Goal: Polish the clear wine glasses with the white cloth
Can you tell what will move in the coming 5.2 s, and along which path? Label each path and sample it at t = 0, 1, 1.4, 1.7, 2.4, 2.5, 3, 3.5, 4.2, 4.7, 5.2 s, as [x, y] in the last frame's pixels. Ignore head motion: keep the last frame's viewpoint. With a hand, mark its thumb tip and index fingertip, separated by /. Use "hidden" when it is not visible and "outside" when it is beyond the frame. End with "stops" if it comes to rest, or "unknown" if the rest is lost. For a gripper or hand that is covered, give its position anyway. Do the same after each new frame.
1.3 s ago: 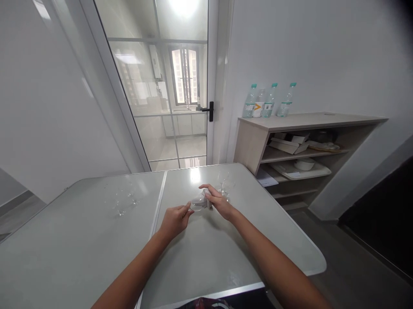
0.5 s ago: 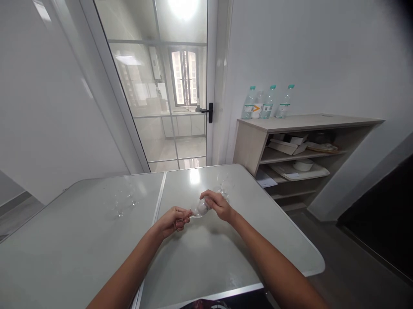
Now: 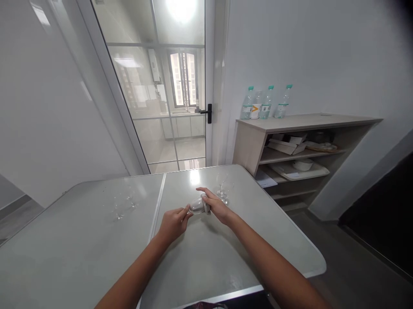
clear wine glass: [196, 207] [197, 207] [198, 205] [196, 208] [197, 203] [197, 204] [197, 205] [202, 223] [201, 221] [197, 207] [189, 207]
white cloth: [203, 204] [202, 203] [202, 202] [201, 205] [201, 199] [201, 200] [204, 197] [208, 218] [201, 197] [195, 212] [191, 198]
left hand: [190, 213]/[192, 209] [194, 215]/[194, 213] [193, 211]/[193, 219] [195, 215]/[195, 215] [192, 214]/[193, 206] [193, 214]/[193, 206] [189, 213]/[190, 207] [197, 225]/[199, 221] [195, 224]/[196, 223] [193, 211]/[195, 214] [187, 208]/[186, 217]
right hand: [202, 195]/[197, 190] [201, 195]/[197, 194] [202, 195]/[198, 195] [201, 195]/[197, 194] [204, 193]/[200, 190] [203, 193]/[200, 190] [205, 197]/[199, 192] [201, 210]/[203, 212] [207, 195]/[203, 194] [203, 194]/[193, 201] [191, 217]/[181, 204]

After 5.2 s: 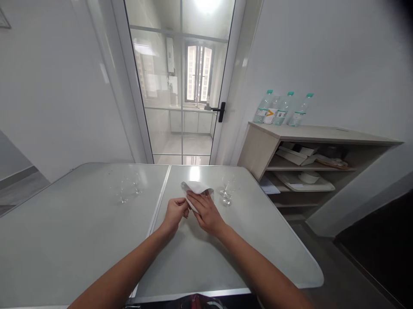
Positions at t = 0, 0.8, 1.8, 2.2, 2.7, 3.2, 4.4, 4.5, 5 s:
clear wine glass: [194, 201] [202, 199] [204, 205] [198, 198] [189, 201] [187, 202] [188, 199] [188, 199] [192, 199]
white cloth: [197, 192] [206, 209] [199, 210] [196, 211] [196, 214] [192, 215] [199, 225] stops
left hand: [191, 201]/[189, 210] [197, 204]/[196, 205] [200, 210]/[197, 210] [195, 201]/[193, 197] [193, 199]/[189, 191] [191, 197]/[185, 191] [189, 196]/[187, 189] [191, 197]/[186, 190] [189, 197]/[190, 190]
right hand: [194, 211]/[186, 197] [215, 188]/[206, 187] unknown

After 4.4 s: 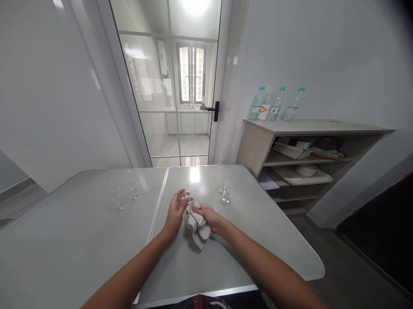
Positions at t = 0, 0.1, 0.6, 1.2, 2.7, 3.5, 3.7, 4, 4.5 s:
white cloth: [198, 226] [197, 225] [199, 226] [195, 225] [198, 227] [193, 217] [196, 225] [198, 226] [201, 230]
left hand: [187, 198]/[185, 191] [189, 199]/[184, 192] [187, 198]/[188, 192] [189, 198]/[185, 194] [187, 197]/[186, 191] [190, 198]/[188, 191] [189, 198]/[189, 192] [190, 199]/[191, 196] [190, 199]/[192, 198]

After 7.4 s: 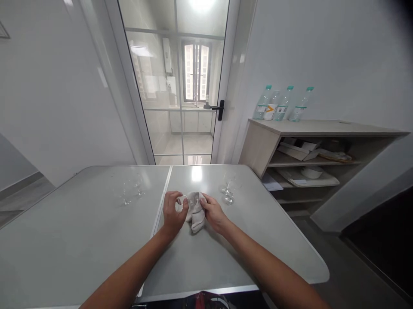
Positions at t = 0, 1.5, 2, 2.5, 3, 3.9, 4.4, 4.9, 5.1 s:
clear wine glass: [182, 203] [187, 207] [183, 206] [182, 205] [181, 202] [188, 207] [189, 209] stops
white cloth: [196, 214] [201, 226] [198, 232] [195, 223] [203, 205] [201, 218] [203, 219] [202, 223] [201, 226]
left hand: [184, 200]/[183, 197] [189, 199]/[191, 201] [185, 197]/[188, 201] [185, 195]/[186, 201] [180, 195]/[181, 195] [191, 205]/[192, 202] [193, 207]/[193, 203] [187, 203]/[189, 201] [189, 206]/[192, 203]
right hand: [199, 198]/[195, 198] [194, 216]/[194, 217] [188, 215]/[191, 219] [192, 216]/[191, 216] [209, 193]/[207, 196] [197, 205]/[199, 203] [199, 206]/[201, 203] [195, 206]/[199, 212] [194, 208]/[199, 215]

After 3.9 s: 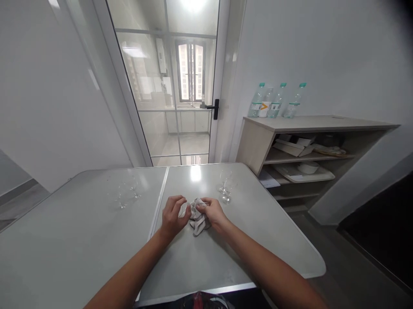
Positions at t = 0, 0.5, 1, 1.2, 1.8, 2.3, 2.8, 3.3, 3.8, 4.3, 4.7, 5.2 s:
clear wine glass: [185, 208] [185, 210] [179, 209] [181, 211] [181, 205] [181, 207] [179, 205] [180, 205] [182, 202] [190, 198] [207, 184] [213, 183]
white cloth: [198, 218] [200, 219] [199, 224] [198, 227] [199, 214] [201, 237] [198, 233] [204, 238] [207, 242] [211, 242] [212, 221] [215, 216]
left hand: [187, 206]/[188, 203] [189, 208]/[190, 204] [183, 203]/[185, 202] [185, 207]/[188, 203] [181, 200]/[183, 199] [182, 198]/[186, 202] [180, 195]/[183, 200] [183, 199]/[184, 198] [186, 199]/[186, 190] [187, 199]/[184, 187] [184, 196]/[182, 190] [184, 196]/[183, 192]
right hand: [194, 205]/[196, 203] [195, 207]/[198, 203] [191, 206]/[196, 213] [191, 209]/[197, 215] [202, 195]/[199, 202] [189, 220]/[186, 226] [184, 211]/[186, 221] [197, 220]/[183, 215] [193, 225]/[187, 221] [198, 223]/[188, 210] [210, 207]/[204, 194] [213, 204]/[210, 190]

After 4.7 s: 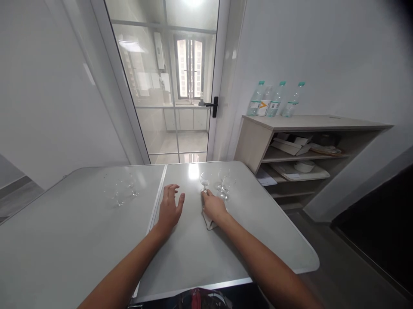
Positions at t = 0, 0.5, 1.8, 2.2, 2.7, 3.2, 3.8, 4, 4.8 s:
white cloth: [210, 219] [213, 213] [195, 220] [196, 217] [197, 215] [192, 223] [200, 185] [197, 191] [194, 203]
clear wine glass: [130, 185] [130, 185] [137, 187] [143, 185] [174, 195] [170, 193] [180, 195] [182, 199] [183, 209]
left hand: [182, 194]/[180, 188] [182, 194]/[181, 190] [146, 185]/[137, 180] [148, 184]/[148, 183] [169, 183]/[168, 181] [172, 186]/[168, 177] [185, 199]/[183, 186] [189, 204]/[187, 190] [188, 198]/[190, 209]
right hand: [208, 205]/[202, 192] [211, 201]/[208, 188] [190, 218]/[185, 198] [199, 205]/[192, 202] [200, 195]/[198, 202] [195, 201]/[197, 207] [199, 193]/[199, 197] [198, 197]/[197, 192] [198, 204]/[192, 196]

